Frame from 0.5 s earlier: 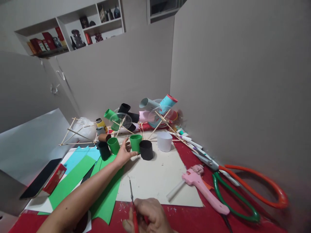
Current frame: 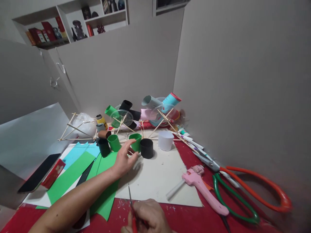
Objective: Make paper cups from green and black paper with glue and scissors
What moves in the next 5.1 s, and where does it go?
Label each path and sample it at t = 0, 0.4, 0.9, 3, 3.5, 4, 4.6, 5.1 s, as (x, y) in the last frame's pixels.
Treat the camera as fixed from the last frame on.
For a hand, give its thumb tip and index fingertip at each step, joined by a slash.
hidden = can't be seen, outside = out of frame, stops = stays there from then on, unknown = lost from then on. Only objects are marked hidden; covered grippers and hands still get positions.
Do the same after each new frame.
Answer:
small red-handled scissors: (133, 212) (133, 211) (136, 213) hidden hidden (129, 222) (139, 199) (156, 182)
tall black paper tube: (104, 148) (104, 148) (104, 148) (104, 148) (104, 148) (103, 154) (100, 167) (97, 167)
short black paper cup: (147, 148) (149, 147) (155, 147) (152, 149) stops
green paper strip: (71, 177) (71, 177) (71, 177) (82, 169) (71, 182) (70, 178) stops
left hand: (137, 153)/(136, 141) (149, 149)/(151, 148) (155, 152)/(159, 149) (84, 173)/(81, 160) (91, 159)/(90, 151) unknown
right hand: (121, 226)/(143, 231) (119, 228)/(142, 232) (123, 228)/outside unknown

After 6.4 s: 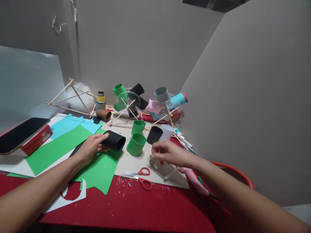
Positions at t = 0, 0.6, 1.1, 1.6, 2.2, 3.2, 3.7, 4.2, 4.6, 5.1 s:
tall black paper tube: (114, 141) (115, 146) stops
green paper cup: (136, 145) (136, 145) (136, 145) (136, 145) (136, 145) (136, 145) (136, 145) (136, 145) (136, 145) (138, 134)
white paper cup: (167, 133) (167, 133) (167, 133) (166, 133) (169, 137) (169, 137) (170, 136) (172, 138) stops
left hand: (110, 135)/(109, 140) (113, 139)/(113, 144) (114, 140)/(113, 145) (114, 140)/(114, 144) (115, 141)/(114, 145) (115, 142)/(115, 147) (115, 142)/(116, 146) (115, 142)/(115, 147) (115, 141)/(114, 146) (113, 140)/(113, 146)
right hand: (151, 156)/(155, 158) (154, 136)/(156, 137) (165, 124)/(166, 124) (165, 132)/(166, 130) (170, 129)/(170, 128) (164, 125)/(165, 123) (171, 134)/(172, 132) (162, 130)/(164, 129) (140, 135)/(138, 122) (140, 128)/(142, 127)

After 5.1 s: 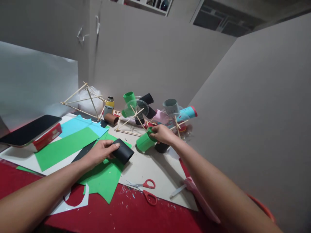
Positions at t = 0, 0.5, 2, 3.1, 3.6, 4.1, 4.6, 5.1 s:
tall black paper tube: (122, 152) (122, 154) (157, 180) hidden hidden (151, 184) (157, 185) (158, 185)
large green paper sheet: (105, 176) (105, 176) (105, 176) (105, 176) (105, 176) (117, 160) (116, 156) (90, 131)
green paper strip: (67, 148) (67, 148) (88, 138) (82, 123) (83, 141) (70, 148) stops
light blue paper sheets: (80, 125) (80, 125) (80, 125) (83, 120) (92, 129) stops
left hand: (121, 145)/(120, 151) (122, 150)/(119, 153) (78, 154)/(87, 143) (64, 135)/(69, 132) (73, 157)/(71, 155) (108, 195)/(109, 169) (101, 183)/(104, 184) (78, 132)/(72, 128)
right hand: (147, 136)/(149, 136) (149, 134)/(147, 132) (167, 187)/(166, 188) unknown

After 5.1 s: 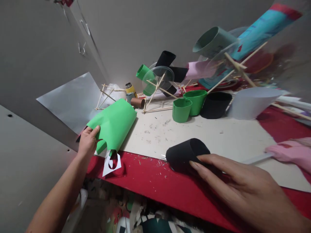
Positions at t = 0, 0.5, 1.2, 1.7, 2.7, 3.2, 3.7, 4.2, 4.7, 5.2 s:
tall black paper tube: (187, 155) (195, 149) (221, 151) (201, 156) (197, 155) (178, 152) (152, 130) (150, 129) (154, 129) (154, 127)
large green paper sheet: (114, 123) (99, 120) (145, 136) (138, 137) (134, 135) stops
left hand: (103, 126)/(101, 125) (81, 124)/(80, 124) (163, 153)/(165, 139) (175, 187)/(176, 143) (165, 138)/(167, 128) (193, 155)/(175, 121) (153, 121)/(154, 120) (150, 119)/(152, 120) (148, 120)/(153, 124) (150, 119)/(152, 123)
right hand: (196, 165)/(193, 163) (208, 156)/(205, 157) (236, 164)/(233, 163) (218, 176)/(210, 173) (211, 164)/(202, 167) (279, 153)/(265, 128) outside outside (298, 160)/(290, 146) unknown

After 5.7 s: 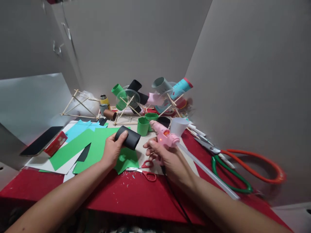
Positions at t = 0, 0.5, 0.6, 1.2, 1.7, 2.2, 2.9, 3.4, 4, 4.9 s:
tall black paper tube: (128, 138) (145, 137) (143, 139) (136, 150) (131, 147) (130, 146) (129, 143) (132, 144) (122, 143) (125, 141)
pink glue gun: (164, 136) (168, 138) (164, 140) (160, 144) (162, 144) (172, 142) (169, 136) (171, 136) (172, 137) (176, 137)
left hand: (127, 131)/(127, 135) (132, 132)/(130, 132) (133, 134)/(131, 136) (138, 146)/(143, 147) (135, 144)/(139, 144) (132, 141)/(136, 141) (132, 140)/(134, 139) (135, 143)/(137, 142) (131, 145)/(124, 148) (130, 139)/(124, 146)
right hand: (149, 139)/(147, 145) (150, 140)/(154, 146) (147, 144)/(154, 153) (142, 147)/(143, 145) (144, 146)/(146, 149) (154, 144)/(153, 149) (152, 140)/(155, 144) (154, 142)/(156, 144) (157, 140)/(158, 148) (158, 140)/(161, 150)

